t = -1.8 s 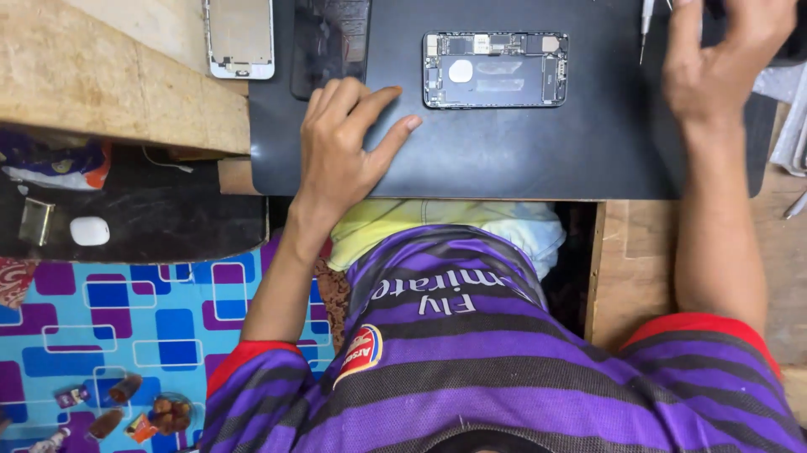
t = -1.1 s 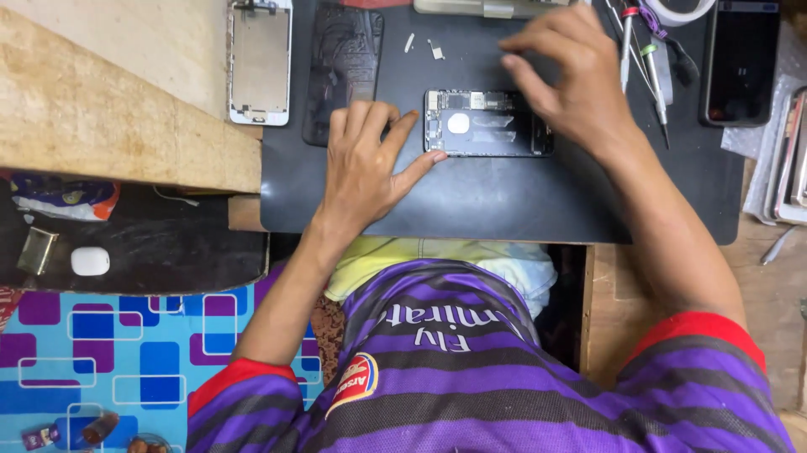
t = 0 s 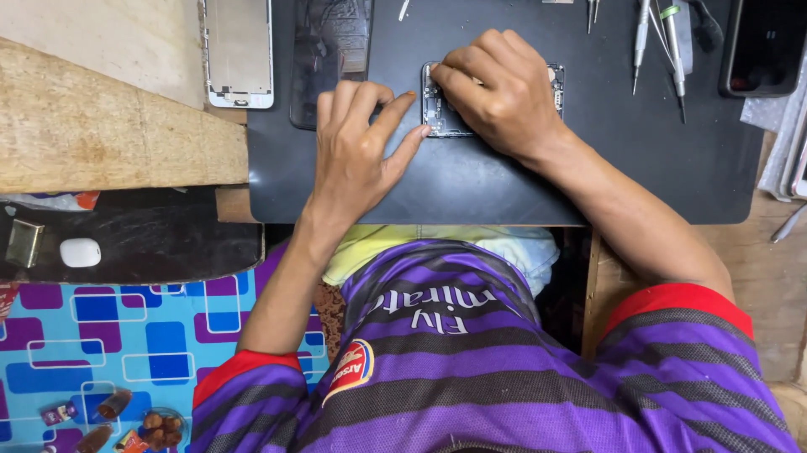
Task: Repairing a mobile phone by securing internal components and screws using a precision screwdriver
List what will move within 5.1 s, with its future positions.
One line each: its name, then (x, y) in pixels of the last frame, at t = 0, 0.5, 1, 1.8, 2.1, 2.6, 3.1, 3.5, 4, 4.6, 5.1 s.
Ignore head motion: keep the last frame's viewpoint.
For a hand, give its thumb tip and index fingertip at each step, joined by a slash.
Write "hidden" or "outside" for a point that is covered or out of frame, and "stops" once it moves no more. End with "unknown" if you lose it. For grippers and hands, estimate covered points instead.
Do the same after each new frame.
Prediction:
left hand: (426, 126)/(415, 94) (426, 125)/(414, 95) (437, 124)/(430, 80) (455, 129)/(431, 74) (446, 122)/(427, 72) (445, 127)/(430, 86) (447, 127)/(432, 84) (449, 125)/(435, 81) (450, 125)/(435, 78) (437, 100)/(435, 88) (436, 83)/(431, 89)
right hand: (438, 71)/(435, 68) (441, 91)/(430, 77) (469, 71)/(466, 65) (441, 82)/(439, 63) (439, 82)/(441, 67) (448, 73)/(448, 63) (453, 92)/(444, 79) (453, 88)/(447, 78) (450, 76)/(446, 64) (447, 92)/(454, 78) (449, 95)/(450, 67)

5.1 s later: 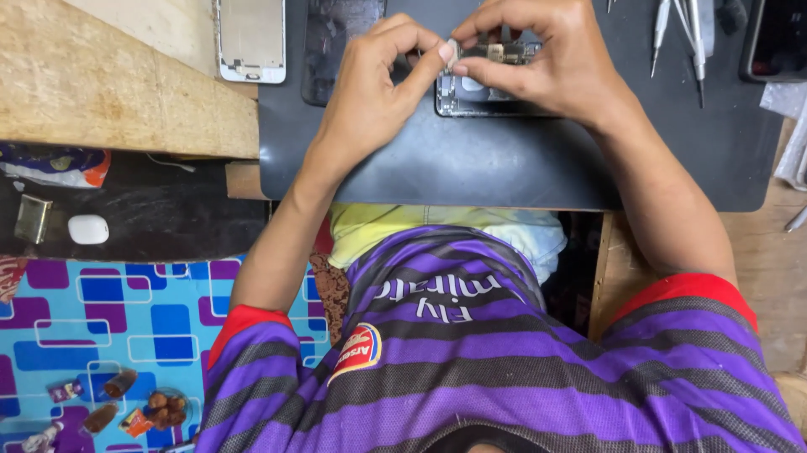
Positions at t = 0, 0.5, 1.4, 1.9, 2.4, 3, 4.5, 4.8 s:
screwdriver with green band: (697, 43) (697, 43) (697, 43) (697, 43) (697, 43) (696, 42) (682, 27) (673, 19)
left hand: (447, 54)/(442, 62) (424, 52)/(427, 43) (442, 71)/(449, 49) (454, 79)/(448, 48) (453, 77)/(452, 47) (443, 81)/(444, 48) (444, 81)/(447, 49) (449, 78)/(452, 50)
right hand: (460, 70)/(462, 40) (455, 65)/(457, 38) (492, 47)/(500, 20) outside/(695, 2) unknown

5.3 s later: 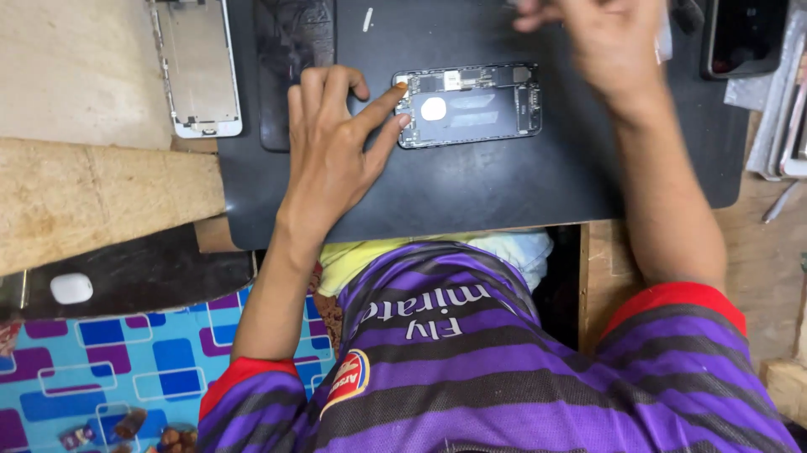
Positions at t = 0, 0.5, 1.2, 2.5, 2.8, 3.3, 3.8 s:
silver precision screwdriver: (535, 14) outside outside (470, 2) (470, 3) (465, 9) (447, 34)
right hand: outside outside outside outside outside outside (471, 14)/outside

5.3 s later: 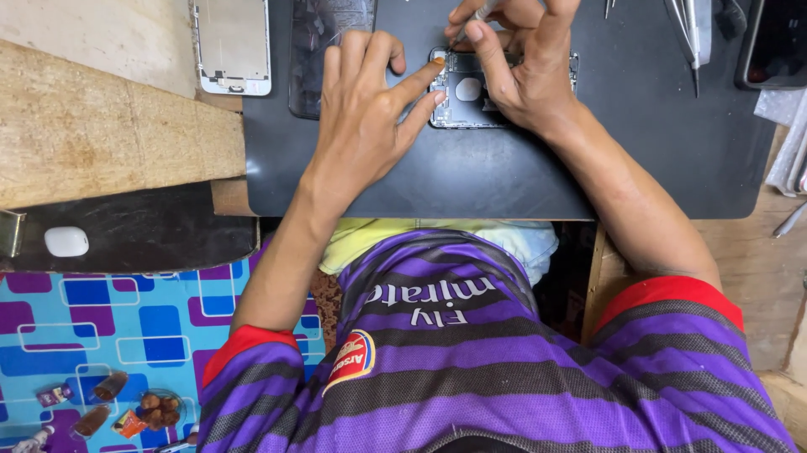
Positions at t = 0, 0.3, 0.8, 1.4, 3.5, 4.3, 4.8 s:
silver precision screwdriver: (477, 18) (473, 15) (471, 7) outside hidden (477, 40) (475, 43)
left hand: (441, 91)/(440, 63) (440, 90)/(441, 62) (432, 86)/(441, 62) (440, 85)/(440, 60) (435, 82)/(437, 59) (404, 86)/(434, 60) (406, 86)/(433, 63)
right hand: (474, 27)/outside (460, 29)/outside (460, 19)/outside outside outside (457, 53)/(518, 11) (454, 55)/(513, 14)

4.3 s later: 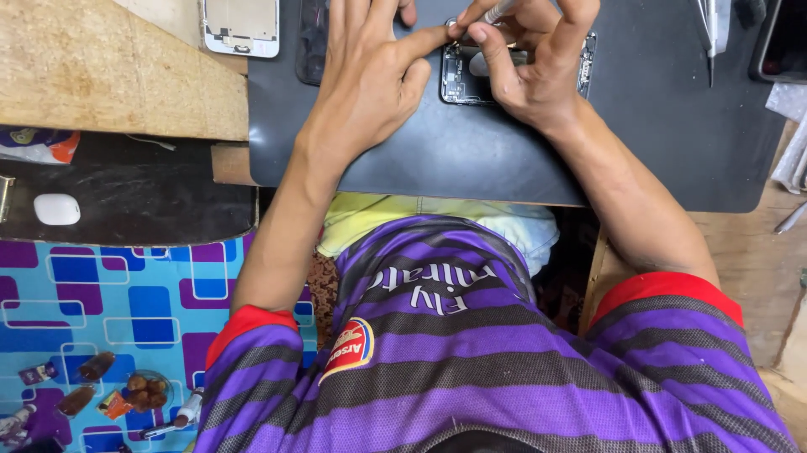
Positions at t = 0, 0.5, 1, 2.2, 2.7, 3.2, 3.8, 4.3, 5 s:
silver precision screwdriver: (496, 11) (490, 15) (479, 16) hidden hidden hidden outside outside (683, 1)
left hand: (416, 57)/(449, 31) (418, 57)/(448, 35) (418, 58)/(448, 33) (415, 57)/(456, 29) (414, 55)/(451, 31) (417, 58)/(452, 26) (445, 62)/(459, 30) (431, 66)/(444, 37) (426, 60)/(431, 41)

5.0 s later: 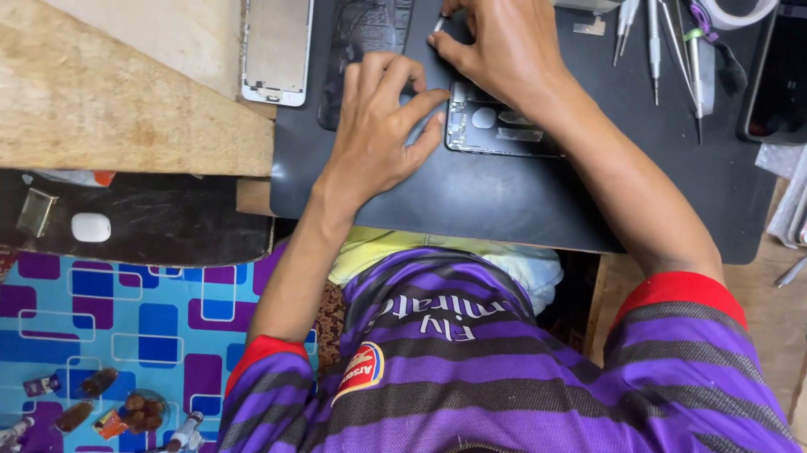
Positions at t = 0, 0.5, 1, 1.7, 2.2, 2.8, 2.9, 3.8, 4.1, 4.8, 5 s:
thin metal strip bracket: (439, 24) (442, 18) (459, 40) (486, 75) (468, 100) (466, 105) (469, 110) (462, 126) stops
left hand: (439, 111)/(444, 95) (438, 111)/(442, 98) (438, 109)/(440, 96) (447, 103)/(449, 95) (465, 112)/(462, 114) (465, 117)/(461, 122) (465, 124)/(464, 125) (444, 148)/(462, 134) (451, 148)/(460, 135) stops
right hand: (438, 39)/(453, 17) (445, 25)/(471, 30) (441, 28)/(469, 42) (489, 66)/(497, 52) (469, 98)/(473, 90) (472, 98)/(470, 94) (473, 101)/(474, 104) (467, 118)/(468, 124) (465, 119)/(467, 117) (482, 135)/(468, 124) (482, 133)/(467, 125)

